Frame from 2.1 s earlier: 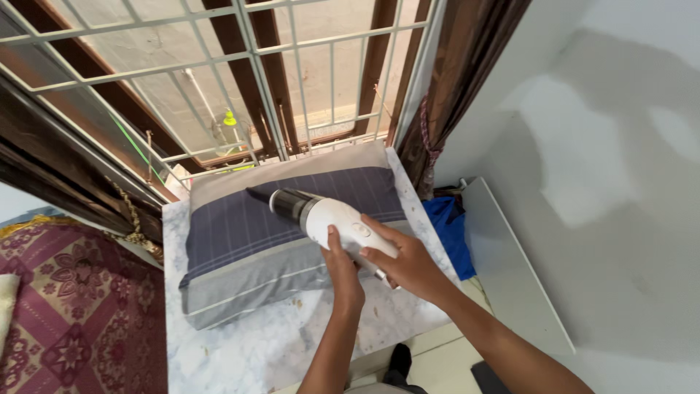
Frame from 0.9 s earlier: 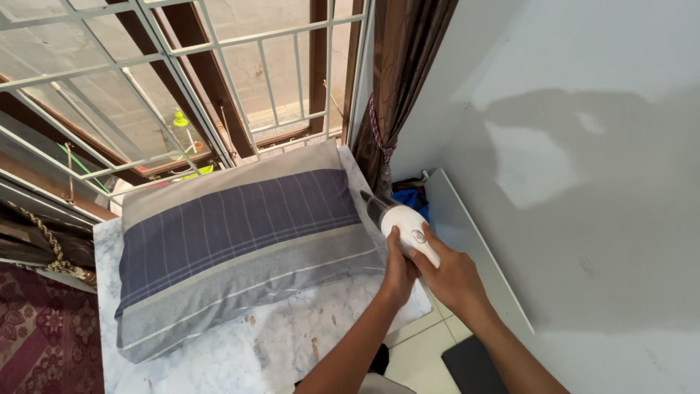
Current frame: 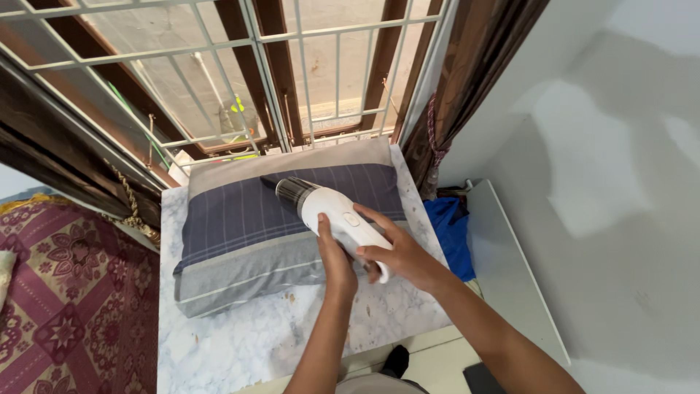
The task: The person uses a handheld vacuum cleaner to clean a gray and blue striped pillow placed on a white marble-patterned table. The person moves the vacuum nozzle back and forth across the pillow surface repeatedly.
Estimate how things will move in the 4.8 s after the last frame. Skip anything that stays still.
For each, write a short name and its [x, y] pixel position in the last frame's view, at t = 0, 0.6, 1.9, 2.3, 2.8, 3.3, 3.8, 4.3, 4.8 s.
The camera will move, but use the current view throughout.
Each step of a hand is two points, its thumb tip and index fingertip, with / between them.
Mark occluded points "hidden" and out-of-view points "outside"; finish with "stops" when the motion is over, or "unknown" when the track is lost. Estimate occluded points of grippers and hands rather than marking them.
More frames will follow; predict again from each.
white handheld vacuum cleaner: [326, 210] [407, 210] [411, 185] [401, 178] [426, 222] [406, 216] [400, 192] [421, 223] [381, 185]
left hand: [318, 219]/[335, 213] [406, 213]/[415, 213] [407, 202]/[433, 212] [390, 212]/[393, 218] [392, 229]/[417, 232] [387, 239]/[402, 241] [382, 240]/[387, 239] [388, 233]/[390, 228] [381, 225]/[390, 220]
right hand: [360, 252]/[357, 210] [433, 245]/[439, 214] [429, 218]/[433, 189] [411, 201]/[421, 173] [451, 265]/[457, 227] [422, 255]/[429, 216] [411, 221]/[422, 190] [449, 269]/[452, 226] [389, 210]/[398, 177]

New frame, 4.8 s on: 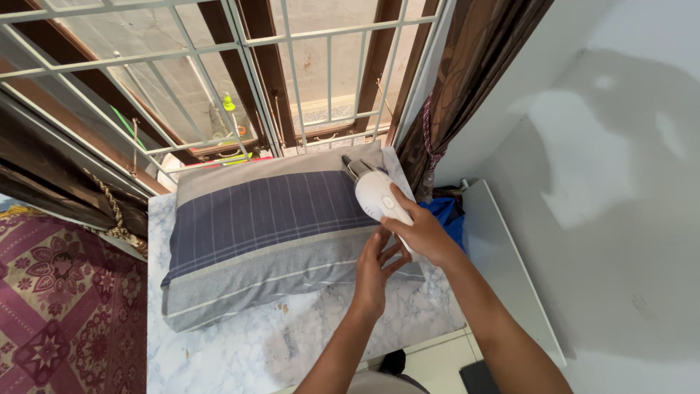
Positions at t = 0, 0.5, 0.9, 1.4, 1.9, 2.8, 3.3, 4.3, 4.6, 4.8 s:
white handheld vacuum cleaner: [374, 193] [378, 202] [388, 233] [360, 191] [382, 211] [343, 190] [351, 233] [327, 196] [337, 206] [349, 225]
left hand: [375, 234]/[385, 226] [360, 237]/[379, 239] [361, 244]/[379, 239] [354, 243]/[367, 239] [347, 244]/[353, 242] [333, 246]/[346, 239] [333, 247]/[345, 244] [339, 264]/[334, 246] [346, 274]/[336, 246] [350, 275]/[341, 248]
right hand: [383, 219]/[392, 183] [388, 230]/[400, 194] [416, 277]/[422, 234] [369, 213]/[381, 185] [409, 233]/[414, 207] [346, 211]/[365, 183] [366, 278]/[370, 231] [331, 219]/[342, 186] [343, 231]/[356, 197] [368, 255]/[379, 219]

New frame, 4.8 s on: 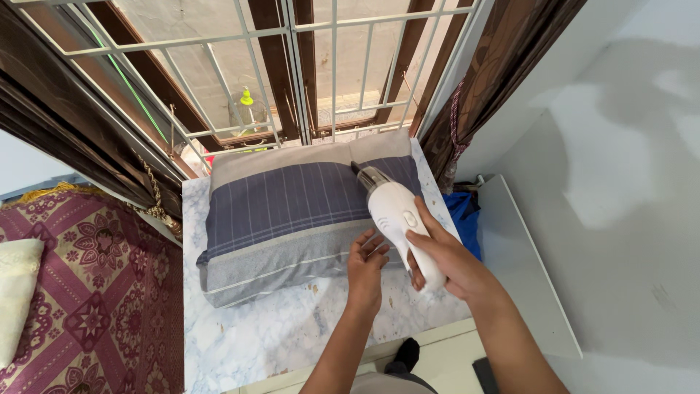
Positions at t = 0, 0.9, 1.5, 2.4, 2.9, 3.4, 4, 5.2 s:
white handheld vacuum cleaner: [390, 207] [369, 190] [391, 241] [413, 271] [433, 279] [414, 226] [465, 292] [440, 240]
left hand: [384, 258]/[373, 232] [368, 246]/[363, 239] [392, 265]/[377, 253] [417, 305]/[395, 292] [441, 322]/[412, 299] [427, 264]/[399, 262] [501, 346]/[461, 329] [463, 278]/[448, 274]
right hand: [411, 235]/[418, 203] [372, 209]/[391, 184] [399, 292]/[419, 249] [427, 320]/[437, 276] [457, 324]/[462, 283] [425, 248]/[435, 221] [500, 336]/[493, 297] [460, 267]/[463, 242]

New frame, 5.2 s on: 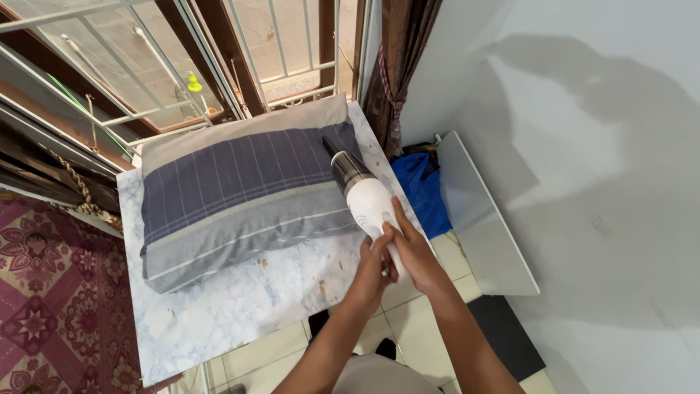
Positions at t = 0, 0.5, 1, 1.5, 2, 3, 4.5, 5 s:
white handheld vacuum cleaner: [369, 201] [421, 259] [407, 246] [372, 197] [372, 171] [449, 270] [342, 162] [375, 210]
left hand: [388, 233]/[383, 234] [453, 300]/[425, 293] [433, 282]/[407, 279] [389, 224]/[389, 230] [385, 189]/[386, 203] [481, 295]/[478, 310] [348, 182]/[365, 204] [392, 234]/[401, 251]
right hand: [388, 224]/[395, 201] [450, 290]/[448, 258] [433, 272]/[433, 245] [389, 217]/[397, 195] [389, 187]/[396, 172] [479, 295]/[472, 269] [354, 182]/[363, 159] [398, 236]/[400, 207]

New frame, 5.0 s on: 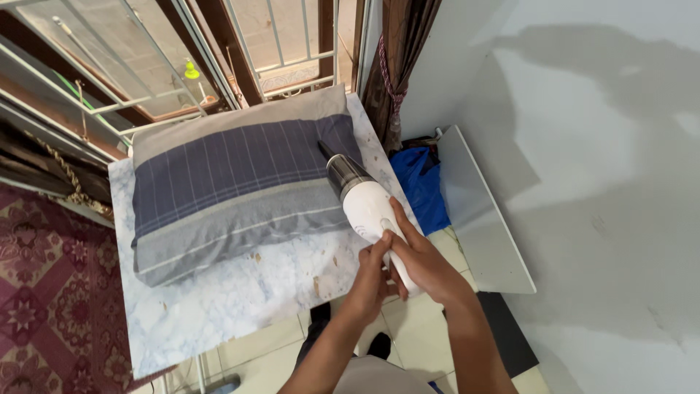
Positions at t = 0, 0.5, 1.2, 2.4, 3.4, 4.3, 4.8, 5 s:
white handheld vacuum cleaner: [367, 206] [382, 242] [346, 187] [361, 220] [319, 171] [327, 198] [362, 242] [350, 233]
left hand: [385, 232]/[394, 249] [402, 271]/[435, 286] [360, 212]/[391, 238] [382, 251]/[420, 262] [331, 192]/[365, 205] [334, 228]/[368, 231] [382, 272]/[412, 278] [370, 261]/[395, 270]
right hand: [391, 234]/[394, 203] [412, 277]/[402, 235] [365, 214]/[367, 182] [389, 255]/[378, 212] [338, 194]/[335, 162] [344, 227]/[340, 190] [391, 272]/[384, 236] [376, 261]/[369, 224]

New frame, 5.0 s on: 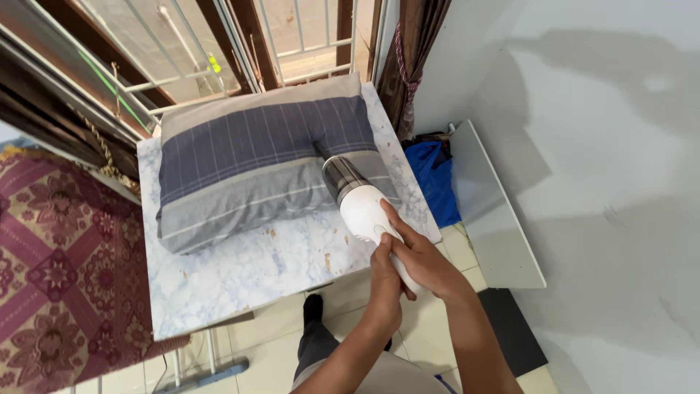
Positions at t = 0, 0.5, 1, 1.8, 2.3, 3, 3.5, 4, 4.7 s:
white handheld vacuum cleaner: [364, 209] [317, 162] [300, 138] [345, 205] [329, 166] [255, 158] [278, 167] [294, 181] [329, 181]
left hand: [382, 236]/[405, 248] [327, 180]/[351, 204] [306, 172]/[316, 176] [339, 224]/[337, 219] [323, 175]/[330, 178] [258, 162]/[281, 169] [287, 173]/[294, 173] [304, 183]/[304, 184] [337, 184]/[339, 181]
right hand: [388, 236]/[382, 201] [337, 182]/[343, 159] [304, 149]/[320, 132] [362, 227]/[374, 207] [334, 187]/[354, 164] [250, 180]/[275, 151] [274, 203]/[290, 154] [320, 222]/[321, 173] [347, 224]/[356, 172]

